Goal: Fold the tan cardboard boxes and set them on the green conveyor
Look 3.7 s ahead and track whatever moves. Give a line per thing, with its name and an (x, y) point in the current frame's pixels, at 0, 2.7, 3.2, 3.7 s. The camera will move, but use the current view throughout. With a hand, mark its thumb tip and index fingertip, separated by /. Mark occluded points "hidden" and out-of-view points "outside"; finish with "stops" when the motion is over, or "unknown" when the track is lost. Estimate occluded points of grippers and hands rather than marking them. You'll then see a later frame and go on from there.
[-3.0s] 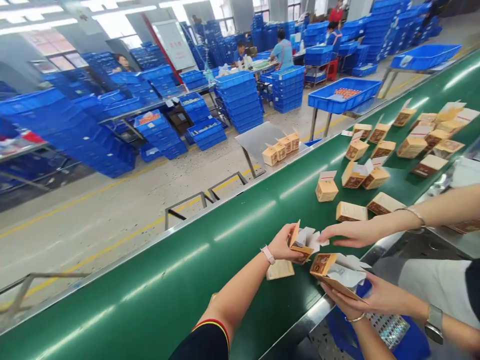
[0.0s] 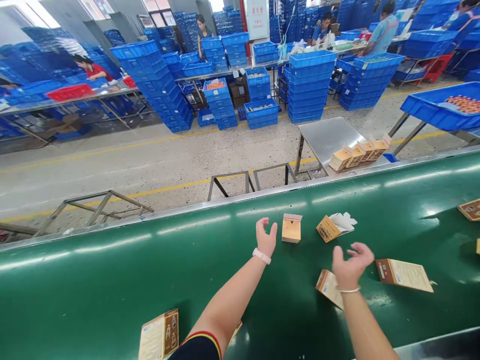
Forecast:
tan cardboard box: (331, 227) hidden (183, 280) (189, 279)
left hand: (278, 225)/(274, 222) (18, 344)/(18, 345) (182, 300)/(170, 284) (186, 289)/(186, 290)

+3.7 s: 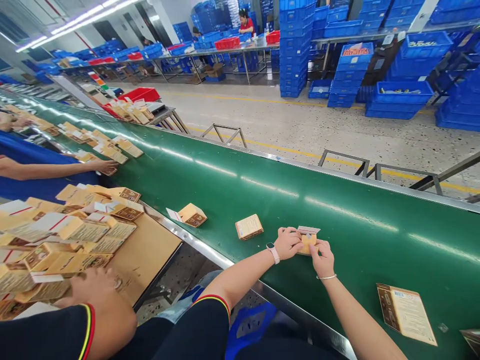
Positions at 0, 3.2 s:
right hand: (308, 245)/(310, 249) (369, 327)/(362, 318)

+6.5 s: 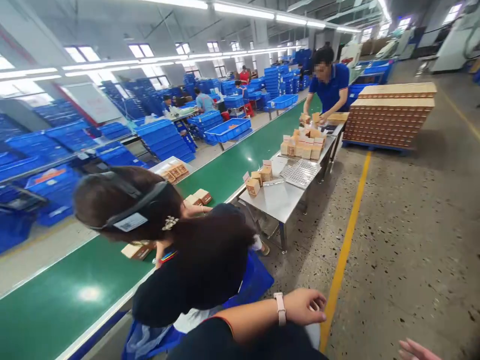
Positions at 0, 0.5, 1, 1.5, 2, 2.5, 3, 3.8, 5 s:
tan cardboard box: hidden hidden hidden hidden (324, 120) (324, 120) (324, 120) (322, 127) (319, 143)
left hand: (325, 322)/(327, 307) (318, 207)/(317, 204) (333, 178)/(330, 178) (334, 163)/(331, 165) unknown

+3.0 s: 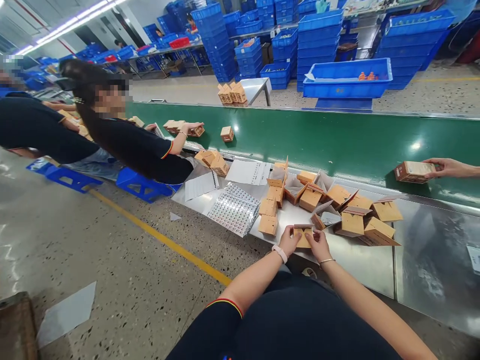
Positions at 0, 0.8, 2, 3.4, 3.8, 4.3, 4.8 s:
tan cardboard box: (302, 238) (292, 217) stops
tan cardboard box: (326, 217) (330, 228) (325, 238) (327, 233) stops
tan cardboard box: hidden hidden (318, 186) (325, 189) (350, 165) (372, 284) (346, 261)
right hand: (305, 232)/(312, 233) (328, 231)/(325, 233) (323, 238)/(332, 235) (324, 180)/(322, 183) (360, 159)/(363, 163) (373, 283)/(377, 290) (360, 281)/(351, 263)

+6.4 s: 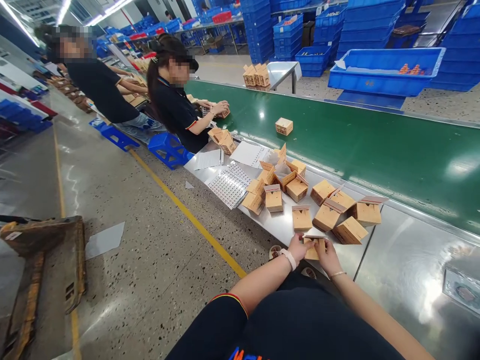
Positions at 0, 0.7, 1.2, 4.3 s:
tan cardboard box: (285, 176) (282, 163) (358, 274) (343, 261)
left hand: (316, 244)/(307, 237) (270, 234)/(268, 235) (341, 303)/(359, 256) (403, 357)/(417, 323)
right hand: (316, 243)/(321, 243) (292, 167)/(295, 175) (388, 269)/(401, 275) unknown

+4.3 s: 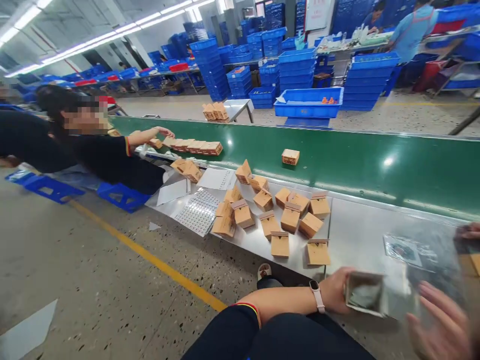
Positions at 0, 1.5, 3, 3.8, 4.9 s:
tan cardboard box: (270, 224) (270, 224) (270, 224) (271, 221) (254, 224)
tan cardboard box: (366, 293) (346, 270) (334, 247) (319, 254) (319, 254)
left hand: (370, 319)/(372, 285) (346, 263)/(344, 258) (280, 262)/(270, 239) (269, 228)/(265, 214) (255, 223)/(256, 227)

